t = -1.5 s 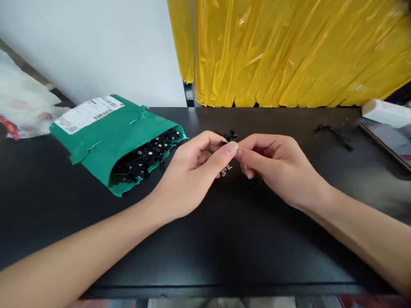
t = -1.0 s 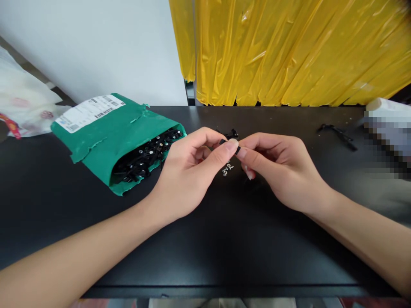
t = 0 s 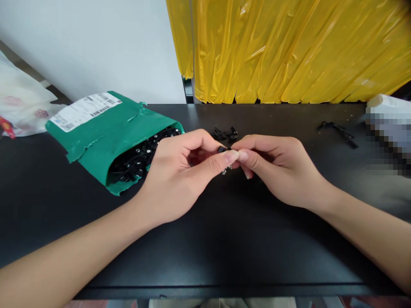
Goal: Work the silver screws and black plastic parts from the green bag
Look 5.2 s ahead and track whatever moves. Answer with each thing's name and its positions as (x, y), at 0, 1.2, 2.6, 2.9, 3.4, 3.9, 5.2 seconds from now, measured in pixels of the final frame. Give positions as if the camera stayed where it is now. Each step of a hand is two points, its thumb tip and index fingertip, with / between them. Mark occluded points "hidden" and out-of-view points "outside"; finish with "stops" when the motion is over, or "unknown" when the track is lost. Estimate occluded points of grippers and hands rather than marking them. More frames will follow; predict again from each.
black plastic hinged part: (223, 151) (217, 139) (219, 141) (216, 142) (217, 146) (224, 145) (233, 154)
left hand: (243, 158)/(222, 168) (220, 146)/(229, 139) (224, 148)/(230, 144) (224, 150)/(224, 147) (226, 155)/(223, 150) (234, 158)/(230, 156) (238, 164)/(233, 171)
right hand: (226, 162)/(231, 167) (228, 160)/(228, 164) (232, 163)/(231, 168) (233, 153)/(231, 159) (236, 144)/(226, 144) (230, 149)/(226, 152) (235, 159)/(231, 157)

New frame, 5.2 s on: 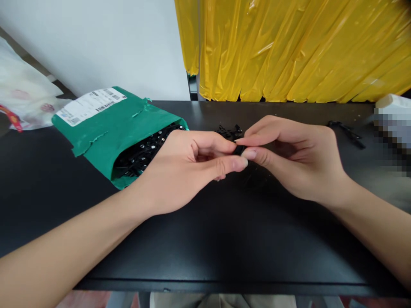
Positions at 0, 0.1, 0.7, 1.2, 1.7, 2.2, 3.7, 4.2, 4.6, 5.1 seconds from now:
black plastic hinged part: (239, 151) (240, 155) (235, 154) (223, 153) (222, 154) (220, 157) (225, 160) (225, 163) hidden hidden
left hand: (244, 160)/(238, 167) (244, 151)/(239, 171) (247, 169)/(237, 163) (235, 167)/(227, 158) (231, 166)/(226, 156) (227, 165)/(222, 159) (235, 169)/(229, 169) (234, 172)/(230, 173) (238, 186)/(235, 185) (231, 194)/(232, 195)
right hand: (241, 156)/(238, 153) (243, 156)/(240, 153) (235, 158)/(243, 160) (233, 176)/(233, 177) (229, 176)/(231, 173) (236, 165)/(233, 167) (231, 162)/(228, 169) (235, 161)/(226, 167) (240, 172)/(228, 183) (238, 182)/(226, 193)

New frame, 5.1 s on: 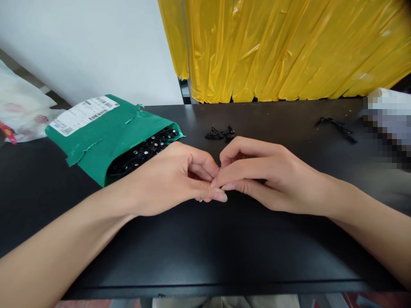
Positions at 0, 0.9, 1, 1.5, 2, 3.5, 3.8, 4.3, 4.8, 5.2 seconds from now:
black plastic hinged part: hidden hidden hidden (225, 179) (226, 179) (234, 170) (233, 164) (235, 164) (238, 167) (237, 171)
small silver screw: hidden hidden hidden hidden (229, 180) (225, 163) hidden hidden hidden hidden
left hand: (223, 196)/(223, 197) (232, 198)/(230, 189) (232, 197)/(230, 192) (232, 198)/(235, 190) (234, 204)/(233, 192) (238, 177)/(234, 175) (238, 161)/(233, 167) (248, 166)/(234, 169) (245, 176)/(234, 175) (243, 169)/(237, 168)
right hand: (228, 184)/(217, 195) (233, 177)/(223, 183) (232, 180)/(224, 185) (231, 185)/(226, 185) (232, 192)/(233, 186) (239, 177)/(224, 162) (237, 170)/(224, 152) (241, 166)/(228, 151) (240, 165)/(233, 159) (242, 164)/(237, 161)

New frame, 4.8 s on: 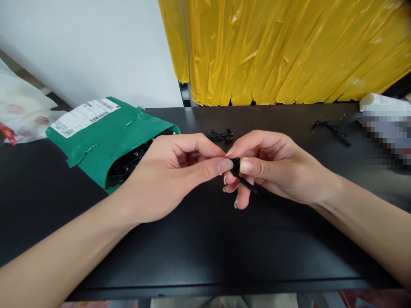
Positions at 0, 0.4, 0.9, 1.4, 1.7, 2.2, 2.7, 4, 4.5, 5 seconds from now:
left hand: (243, 177)/(232, 176) (241, 170)/(235, 169) (245, 175)/(233, 177) (255, 171)/(239, 179) (258, 181)/(237, 180) (261, 149)/(234, 182) (257, 169)/(233, 172) (256, 153)/(241, 173) (258, 175)/(246, 170) (260, 156)/(235, 174)
right hand: (239, 166)/(232, 160) (240, 165)/(236, 163) (239, 162)/(236, 159) (245, 159)/(241, 156) (242, 163)/(239, 162) (241, 158)/(237, 155) (236, 158)/(234, 156) (239, 157)/(239, 154) (242, 160)/(241, 157) (239, 158)/(235, 151)

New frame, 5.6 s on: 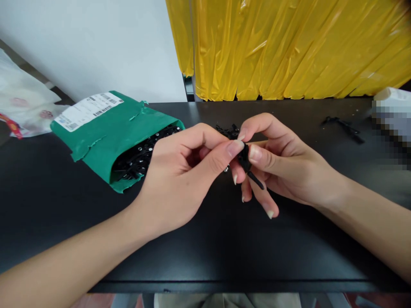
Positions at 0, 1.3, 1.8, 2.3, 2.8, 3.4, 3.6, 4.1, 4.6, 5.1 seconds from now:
left hand: (265, 152)/(243, 169) (269, 147)/(254, 159) (266, 157)/(246, 170) (268, 154)/(254, 150) (268, 140)/(254, 164) (271, 159)/(261, 158) (275, 169)/(254, 150) (267, 138)/(258, 170) (269, 151)/(260, 165) (273, 163)/(253, 148)
right hand: (244, 149)/(241, 144) (247, 146)/(249, 140) (244, 152)/(245, 144) (251, 150)/(249, 142) (244, 151)/(248, 141) (249, 156)/(253, 146) (252, 151)/(255, 143) (249, 149)/(252, 141) (244, 153)/(248, 146) (250, 151)/(254, 143)

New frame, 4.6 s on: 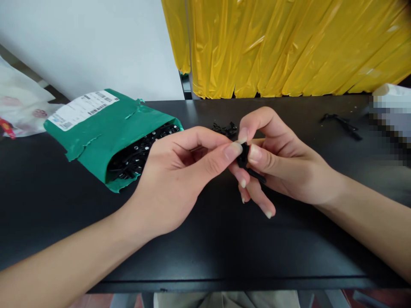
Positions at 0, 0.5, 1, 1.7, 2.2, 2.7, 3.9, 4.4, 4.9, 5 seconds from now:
left hand: (263, 149)/(254, 163) (267, 161)/(247, 146) (267, 144)/(247, 164) (264, 153)/(249, 149) (261, 135)/(246, 157) (269, 156)/(248, 166) (248, 132)/(239, 162) (261, 157)/(244, 158) (249, 143)/(242, 145) (244, 136)/(238, 154)

